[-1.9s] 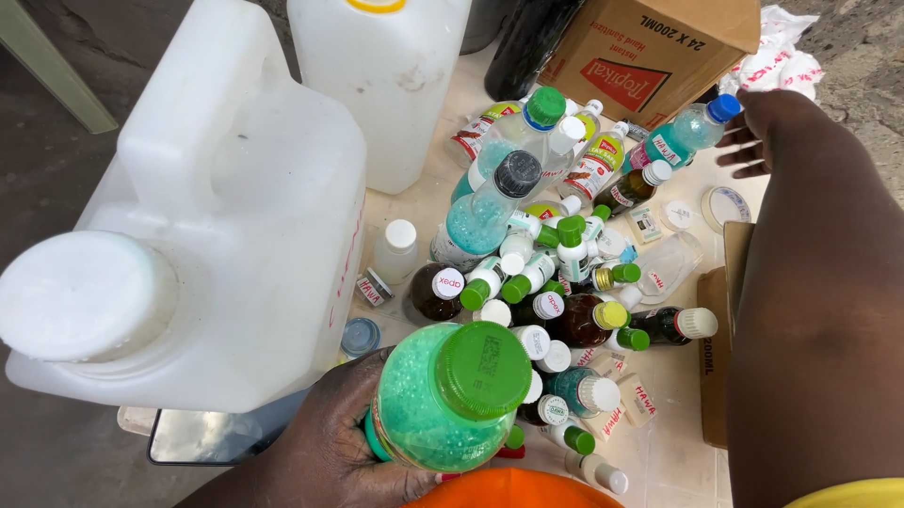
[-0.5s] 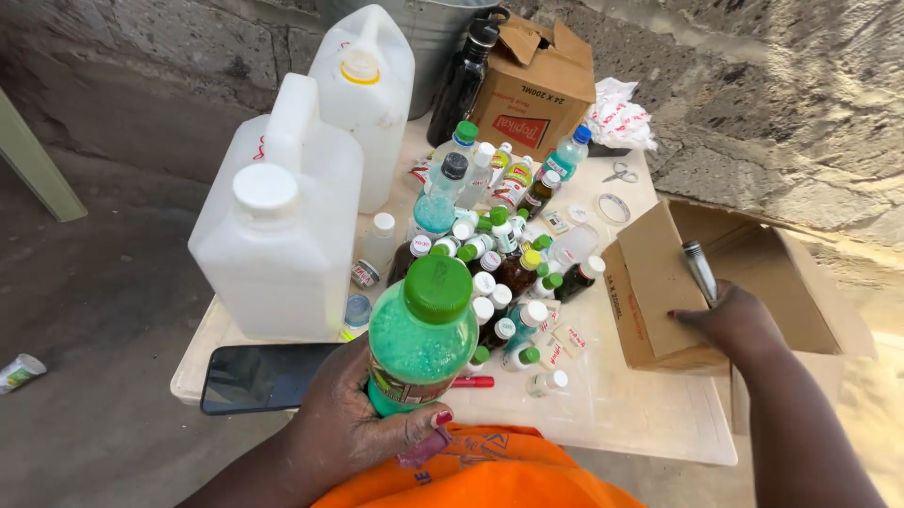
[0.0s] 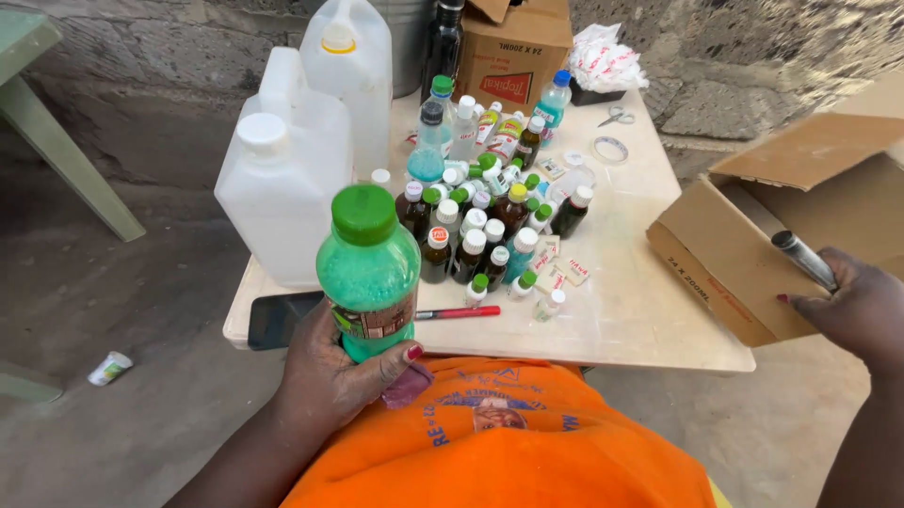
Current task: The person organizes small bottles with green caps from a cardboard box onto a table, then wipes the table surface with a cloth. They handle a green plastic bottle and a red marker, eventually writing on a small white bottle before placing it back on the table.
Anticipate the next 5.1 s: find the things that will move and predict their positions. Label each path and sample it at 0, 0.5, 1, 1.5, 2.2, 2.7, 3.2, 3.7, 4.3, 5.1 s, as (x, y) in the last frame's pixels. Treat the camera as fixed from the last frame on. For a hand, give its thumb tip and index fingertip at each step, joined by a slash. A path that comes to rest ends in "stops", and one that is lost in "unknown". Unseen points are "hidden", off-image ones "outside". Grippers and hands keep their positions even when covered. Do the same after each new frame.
green plastic soda bottle with green cap: (370, 279) (323, 294) (340, 299) (512, 304) (628, 298) (640, 305) (635, 304) (625, 288) (614, 282) (610, 287)
open empty cardboard box: (784, 233) (717, 239) (717, 239) (717, 239) (717, 239) (717, 239) (717, 239) (717, 239) (717, 239) (727, 203)
silver marker with black cap: (805, 261) (709, 234) (420, 272) (430, 281) stops
purple cloth: (407, 384) (374, 407) (378, 411) (428, 385) (314, 323) (325, 312) (178, 353) hidden hidden (364, 322)
small neon yellow tool: (379, 284) (379, 284) (379, 284) (379, 284) hidden hidden (281, 287) (306, 288) (282, 288) (282, 288)
left hand: (408, 341)/(388, 285) (374, 364)/(342, 300) (383, 363)/(359, 310) (464, 358)/(444, 294) (387, 298)/(397, 294) (398, 299)/(419, 281) (273, 291)/(271, 294) (293, 300)/(296, 294) (423, 299)/(425, 285) (453, 325)/(455, 309)
right hand: (785, 290)/(803, 282) (664, 262)/(666, 265) (445, 323)/(444, 285) (494, 341)/(504, 301) (606, 320)/(633, 301) (613, 325)/(645, 303) (607, 324)/(633, 303) (599, 310)/(621, 289) (593, 308)/(609, 282) (712, 273)/(739, 249)

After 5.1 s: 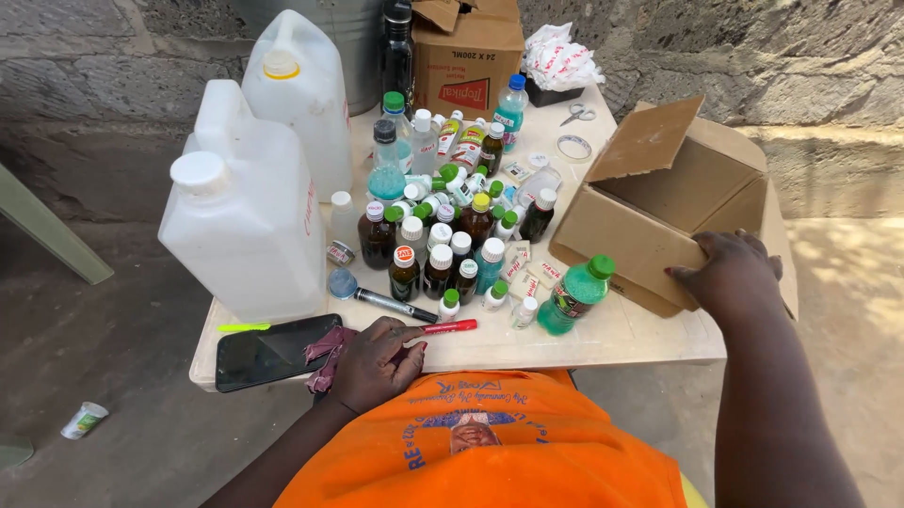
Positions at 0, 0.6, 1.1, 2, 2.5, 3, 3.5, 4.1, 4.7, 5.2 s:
open empty cardboard box: (671, 205) (662, 183) (656, 178) (660, 175) (660, 175) (660, 175) (671, 188) (668, 177) (678, 177) (666, 170)
roll of clear tape: (573, 147) (573, 147) (573, 147) (549, 157) (538, 163) (520, 166) stops
right hand: (673, 273)/(696, 246) (718, 239)/(730, 220) (622, 140)/(620, 128) (523, 150)/(562, 158) (530, 139)/(550, 157) (511, 122)/(518, 127) (624, 226)/(663, 195) (649, 210)/(638, 177) (629, 203)/(630, 204) (590, 196)/(601, 179)

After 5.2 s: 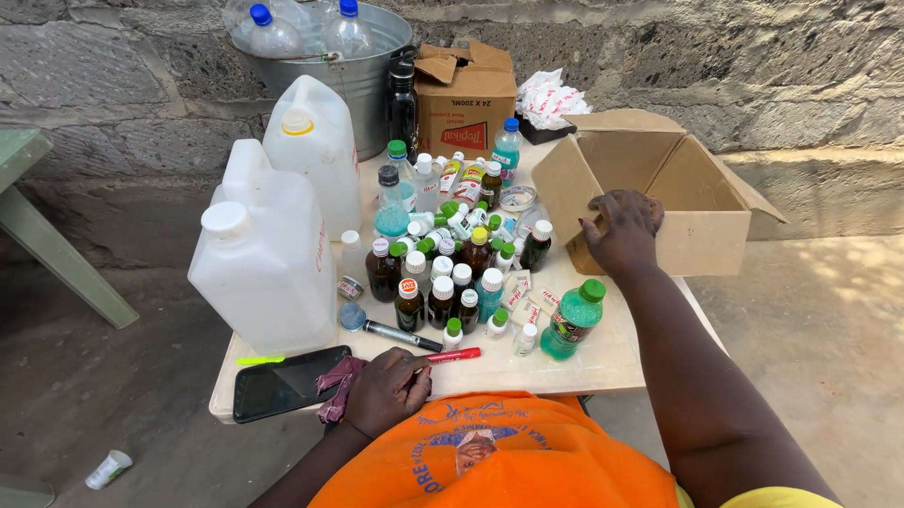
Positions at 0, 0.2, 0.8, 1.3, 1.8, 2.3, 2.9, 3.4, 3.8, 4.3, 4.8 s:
purple cloth: (339, 385) (338, 385) (452, 357) (500, 380) (442, 361) (500, 402) (418, 338) (471, 339) (528, 401) (484, 366) (519, 393)
left hand: (424, 374)/(428, 362) (424, 373)/(430, 361) (455, 319)/(453, 296) (457, 395)/(451, 355) (415, 342)/(425, 359) (539, 456)/(571, 427) (420, 351)/(440, 321) (462, 349)/(471, 328) (519, 446)/(564, 420) (470, 403)/(496, 374) (522, 427)/(541, 373)
right hand: (588, 225)/(597, 208) (623, 240)/(633, 218) (473, 352)/(464, 349) (552, 330)/(549, 335) (477, 411)/(475, 415) (565, 300)/(473, 325) (594, 316)/(462, 339) (501, 351)/(474, 385) (578, 269)/(468, 279) (611, 307)/(469, 321) (578, 317)/(460, 362)

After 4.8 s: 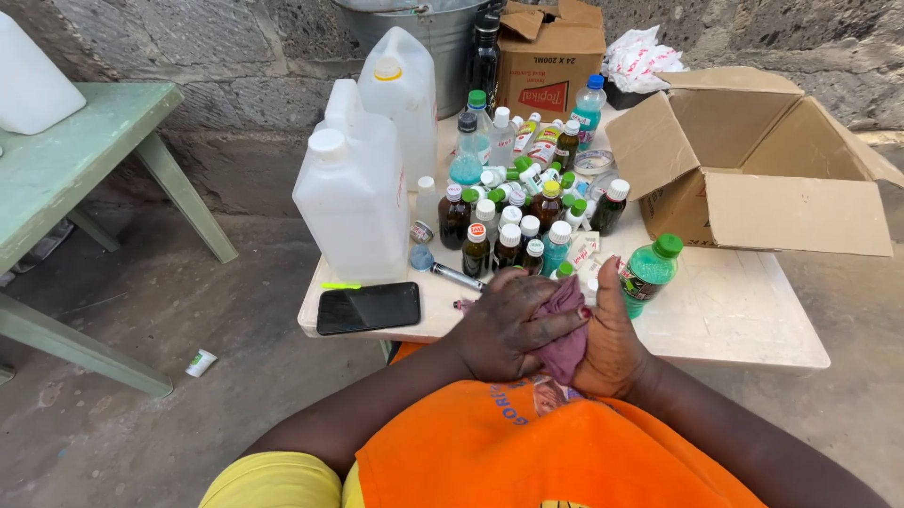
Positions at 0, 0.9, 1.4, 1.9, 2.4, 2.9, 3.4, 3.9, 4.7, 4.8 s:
green plastic soda bottle with green cap: (647, 275) (647, 275) (647, 275) (647, 275) (647, 275) (647, 275) (647, 275) (647, 275) (622, 248) (619, 234)
purple cloth: (562, 327) (508, 299) (475, 289) (541, 285) (517, 327) (545, 352) (694, 314) (695, 304) (723, 316) (723, 316)
left hand: (562, 358)/(586, 311) (505, 258)/(529, 255) (537, 302)/(560, 237) (495, 248)/(503, 205) (476, 273)/(486, 231) (558, 331)/(573, 288) (473, 287)/(473, 254) (489, 300)/(481, 262) stops
right hand: (629, 254)/(509, 288) (523, 303)/(526, 293) (522, 291)/(511, 272) (541, 297)/(535, 282) (530, 338)/(516, 320) (553, 314)/(545, 294) (740, 304)/(723, 295) (722, 303)/(724, 282) (614, 271)/(638, 256) (621, 256)/(643, 235)

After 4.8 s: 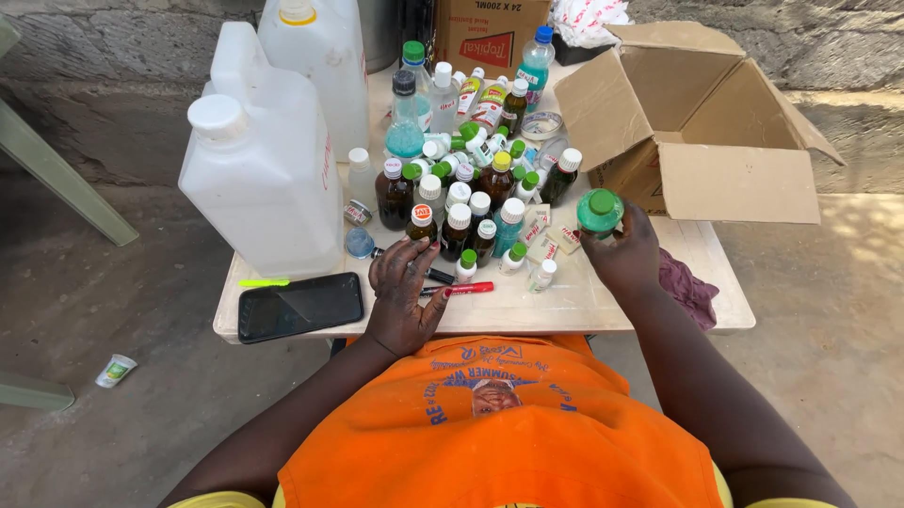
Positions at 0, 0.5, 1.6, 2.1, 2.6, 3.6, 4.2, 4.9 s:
green plastic soda bottle with green cap: (599, 216) (600, 192) (617, 205) stops
purple cloth: (686, 291) (686, 291) (686, 291) (686, 291) (648, 265) (527, 297) (516, 309) (516, 300)
dark glass bottle with white cap: (559, 178) (559, 178) (539, 166) (459, 287) (430, 255) (493, 257) (497, 261) (518, 266)
left hand: (446, 289)/(438, 249) (447, 290)/(439, 249) (448, 291)/(437, 249) (465, 311)/(452, 261) (431, 276)/(425, 246) (505, 288)/(470, 237) (497, 288)/(482, 229) (500, 297)/(493, 269)
right hand: (585, 229)/(607, 206) (578, 217)/(610, 193) (566, 172)/(557, 151) (491, 288)/(478, 258) (653, 275)/(659, 260) (531, 286)/(527, 245) (516, 302)/(515, 263) (542, 264)/(540, 243)

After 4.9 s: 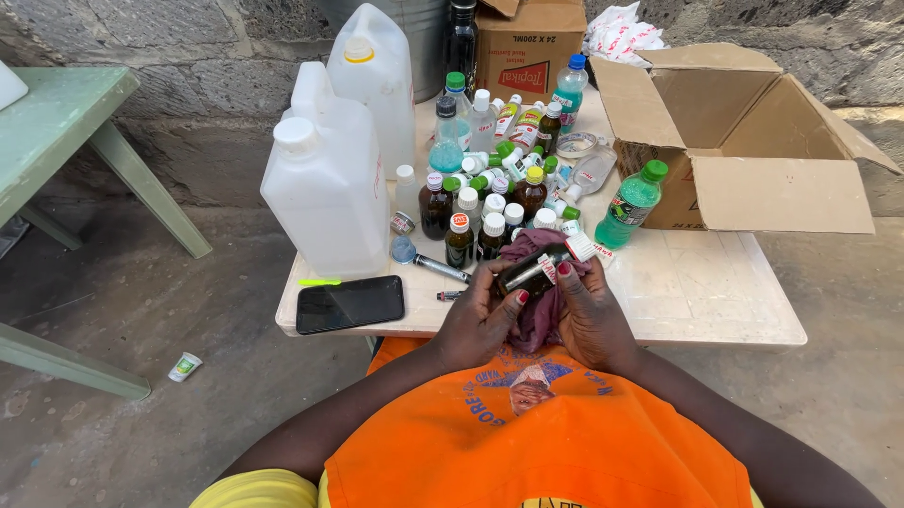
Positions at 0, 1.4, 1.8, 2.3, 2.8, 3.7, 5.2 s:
purple cloth: (537, 299) (538, 323) (532, 333) (511, 290) (535, 306) (631, 286) (545, 266)
dark glass bottle with white cap: (540, 268) (483, 288) (495, 292) (477, 299) (466, 290) (420, 272) (389, 255)
left hand: (521, 295)/(516, 271) (461, 261)/(464, 261) (493, 300)/(479, 270) (468, 255)/(462, 260) (435, 238)/(443, 244) (428, 264)/(412, 247) (325, 295)/(314, 273)
right hand: (563, 267)/(563, 249) (544, 278)/(510, 294) (528, 305)/(516, 303) (515, 317)/(504, 295) (554, 311)/(557, 288) (630, 298)/(633, 284) (477, 109)/(477, 91)

